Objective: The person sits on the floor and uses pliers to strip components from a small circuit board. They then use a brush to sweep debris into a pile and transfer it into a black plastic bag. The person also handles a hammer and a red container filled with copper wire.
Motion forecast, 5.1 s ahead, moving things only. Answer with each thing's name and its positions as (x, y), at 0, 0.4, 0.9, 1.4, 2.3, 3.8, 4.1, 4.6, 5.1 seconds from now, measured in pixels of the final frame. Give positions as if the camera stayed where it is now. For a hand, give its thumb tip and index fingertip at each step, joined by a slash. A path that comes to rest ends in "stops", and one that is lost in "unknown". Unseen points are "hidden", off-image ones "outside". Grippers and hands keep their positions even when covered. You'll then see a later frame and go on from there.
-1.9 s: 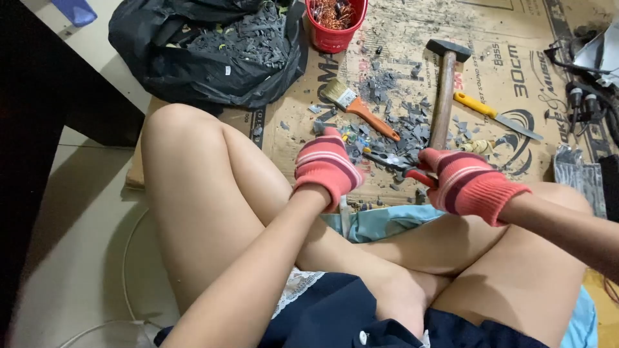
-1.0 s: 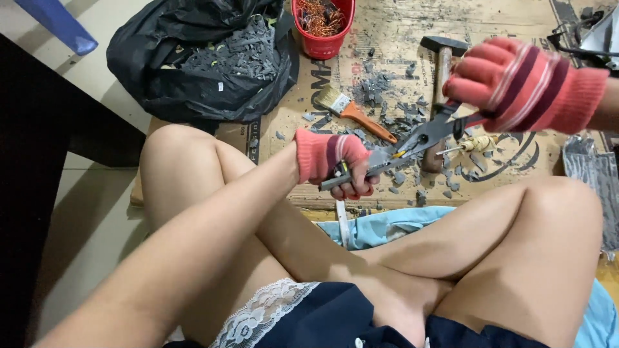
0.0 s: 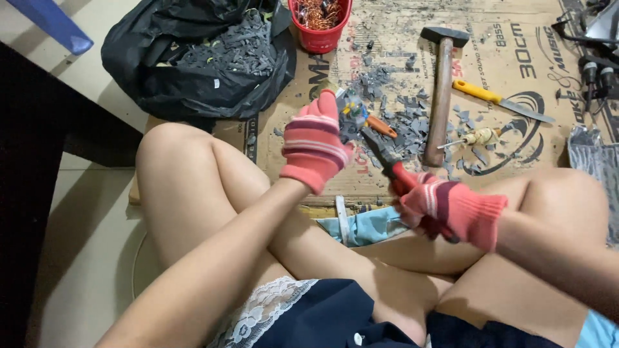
red and black pliers: (397, 172) (398, 194) (435, 153) (401, 187) (398, 164) (409, 164) (391, 172) (406, 175) (385, 163)
small circuit board: (348, 114) (358, 132) (347, 145) (344, 123) (343, 135) (345, 104) (345, 162) (342, 109) (340, 104)
left hand: (345, 141)/(335, 99) (350, 156)/(345, 113) (352, 183)/(344, 147) (339, 175)/(329, 150) (332, 178)/(320, 172) (349, 131)/(330, 87) (336, 159)/(327, 132) (348, 137)/(323, 95) (343, 136)/(318, 90)
right hand: (409, 217)/(389, 194) (400, 240)/(392, 221) (435, 191)/(427, 187) (423, 217)/(384, 210) (414, 188)/(408, 173) (422, 195)/(394, 171) (402, 176)/(410, 149) (424, 207)/(396, 189) (399, 208)/(371, 183)

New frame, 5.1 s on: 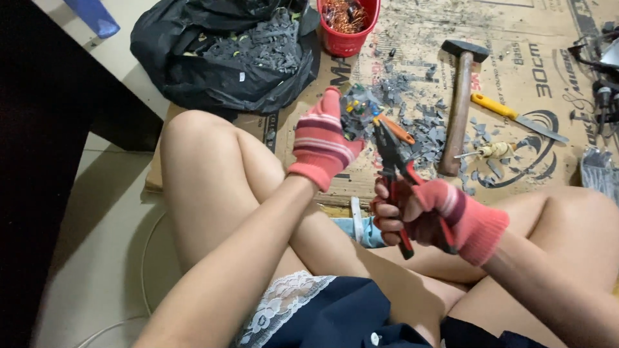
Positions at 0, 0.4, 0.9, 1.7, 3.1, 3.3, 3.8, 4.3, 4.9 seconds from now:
red and black pliers: (401, 174) (402, 173) (398, 172) (366, 172) (368, 179) (366, 167) (336, 49) (395, 68) (455, 138)
small circuit board: (359, 112) (356, 115) (361, 121) (352, 128) (360, 135) (345, 129) (327, 117) (327, 115) (340, 134)
left hand: (358, 144)/(339, 96) (356, 146)/(337, 99) (357, 150)/(344, 106) (345, 155)/(338, 125) (351, 148)/(332, 132) (349, 143)/(328, 130) (333, 127)/(312, 125) (331, 124)/(312, 128) (341, 135)/(321, 140)
right hand: (412, 219)/(386, 192) (410, 213)/(394, 194) (420, 216)/(399, 198) (399, 223)/(380, 200) (371, 208)/(357, 193) (381, 189)/(360, 181) (355, 62)/(352, 61) (410, 98)/(410, 104) (449, 149)/(469, 138)

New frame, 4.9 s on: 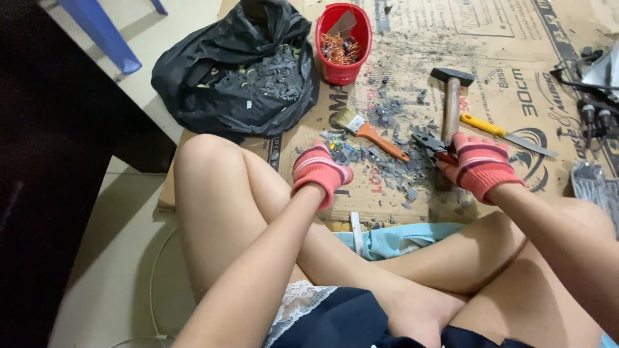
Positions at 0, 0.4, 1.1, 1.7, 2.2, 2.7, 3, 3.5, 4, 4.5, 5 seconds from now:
left hand: (339, 154)/(321, 159) (337, 161)/(318, 172) (346, 164)/(326, 172) (351, 171)/(328, 173) (351, 169)/(332, 172) (350, 169)/(334, 172) (349, 167)/(336, 171) (348, 166)/(337, 171) (350, 172)/(341, 177) (354, 172)/(347, 175) (354, 173)/(349, 176)
right hand: (442, 164)/(460, 153) (441, 158)/(444, 146) (409, 176)/(412, 179) (403, 194)/(405, 189) (415, 183)/(409, 177) (421, 179)/(419, 173) (425, 150)/(421, 144) (393, 176)/(405, 150) (409, 176)/(418, 166) (481, 159)/(486, 147) (477, 166)/(478, 174)

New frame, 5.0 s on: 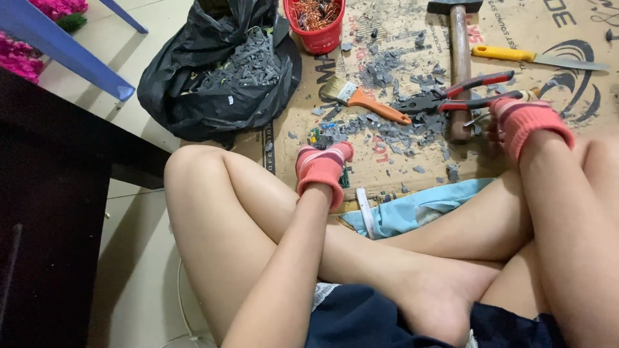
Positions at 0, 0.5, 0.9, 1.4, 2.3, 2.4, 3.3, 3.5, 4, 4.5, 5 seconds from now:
small circuit board: (327, 138) (321, 137) (338, 132) (319, 127) (309, 121) (306, 118) (308, 118) (310, 119) (292, 120) stops
orange-handled paintbrush: (362, 99) (362, 99) (362, 99) (362, 99) (352, 95) (352, 93) (454, 56) (456, 61) (444, 70) (446, 70) (452, 61)
screwdriver with cream handle: (503, 107) (550, 88) (341, 128) (312, 152) (290, 155) (282, 153) (300, 151) (307, 152) (244, 140) (258, 141) (272, 143)
left hand: (348, 148)/(345, 151) (342, 140)/(343, 143) (354, 144)/(351, 129) (340, 126)/(334, 122) (335, 124)/(338, 126) (323, 121)/(331, 126) (333, 125)/(337, 122) (334, 126)/(338, 124) (315, 110)/(299, 118) (315, 134)/(301, 124) (316, 132)/(298, 120)
right hand: (501, 104)/(504, 112) (553, 95)/(538, 94) (373, 143)/(373, 141) (381, 137)/(367, 135) (372, 120)/(366, 105) (368, 119)/(366, 103) (452, 77)/(457, 53) (458, 81)/(468, 63) (443, 115)/(442, 101) (440, 124)/(438, 114) (488, 108)/(487, 97)

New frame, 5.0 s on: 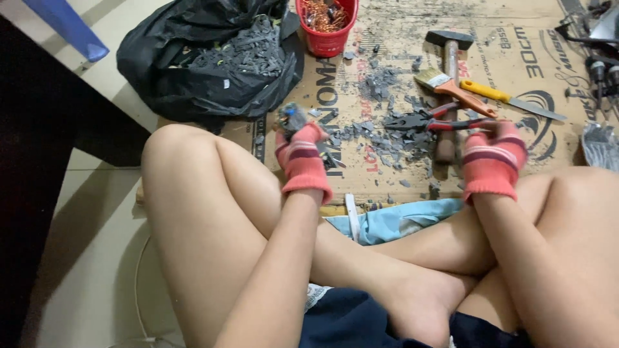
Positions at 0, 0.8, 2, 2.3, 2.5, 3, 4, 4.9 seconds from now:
small circuit board: (294, 121) (291, 127) (282, 124) (280, 123) (281, 123) (281, 123) (275, 123) (269, 123)
orange-handled paintbrush: (453, 90) (449, 90) (360, 172) (393, 143) (381, 188) (384, 181) (377, 161) (343, 157)
screwdriver with cream handle: (297, 135) (323, 144) (318, 141) (317, 141) (318, 142) (319, 142) (314, 140) (310, 140)
left hand: (318, 133)/(300, 118) (309, 134)/(308, 128) (310, 127)/(301, 120) (309, 125)/(300, 119) (309, 124)/(301, 118) (309, 124)/(301, 119) (306, 124)/(300, 121) (302, 122)/(297, 121)
right hand: (478, 138)/(478, 127) (455, 113)/(482, 100) (367, 171)/(354, 157) (384, 151)/(379, 142) (373, 194)/(369, 182) (381, 189)/(370, 174) (373, 166)/(369, 150) (345, 151)/(347, 148)

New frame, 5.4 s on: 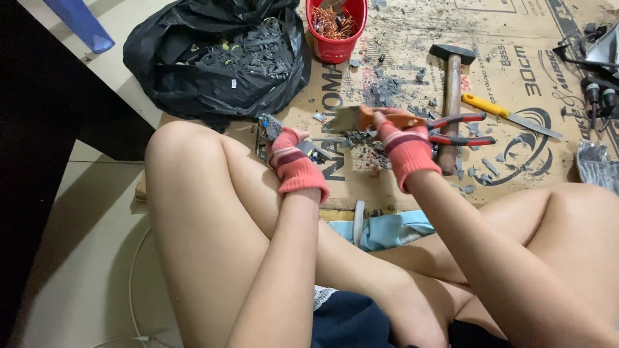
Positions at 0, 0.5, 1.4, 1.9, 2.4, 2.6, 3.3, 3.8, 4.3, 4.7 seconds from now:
orange-handled paintbrush: (372, 118) (390, 145) (452, 136) (457, 144) (465, 157) (467, 157) (427, 195) (445, 178) (468, 157) (470, 155)
left hand: (306, 128)/(302, 129) (306, 130)/(303, 131) (306, 129)/(304, 132) (304, 129)/(303, 132) (303, 130)/(303, 134) (304, 130)/(303, 135) (301, 130)/(302, 136) (299, 131)/(301, 138) stops
right hand: (377, 117)/(382, 109) (381, 146)/(392, 138) (457, 141)/(443, 126) (481, 119)/(469, 120) (492, 132)/(480, 127) (480, 137)/(473, 139) (434, 199)/(423, 188) (450, 183)/(442, 173) (483, 153)/(490, 144) (478, 151)/(469, 143)

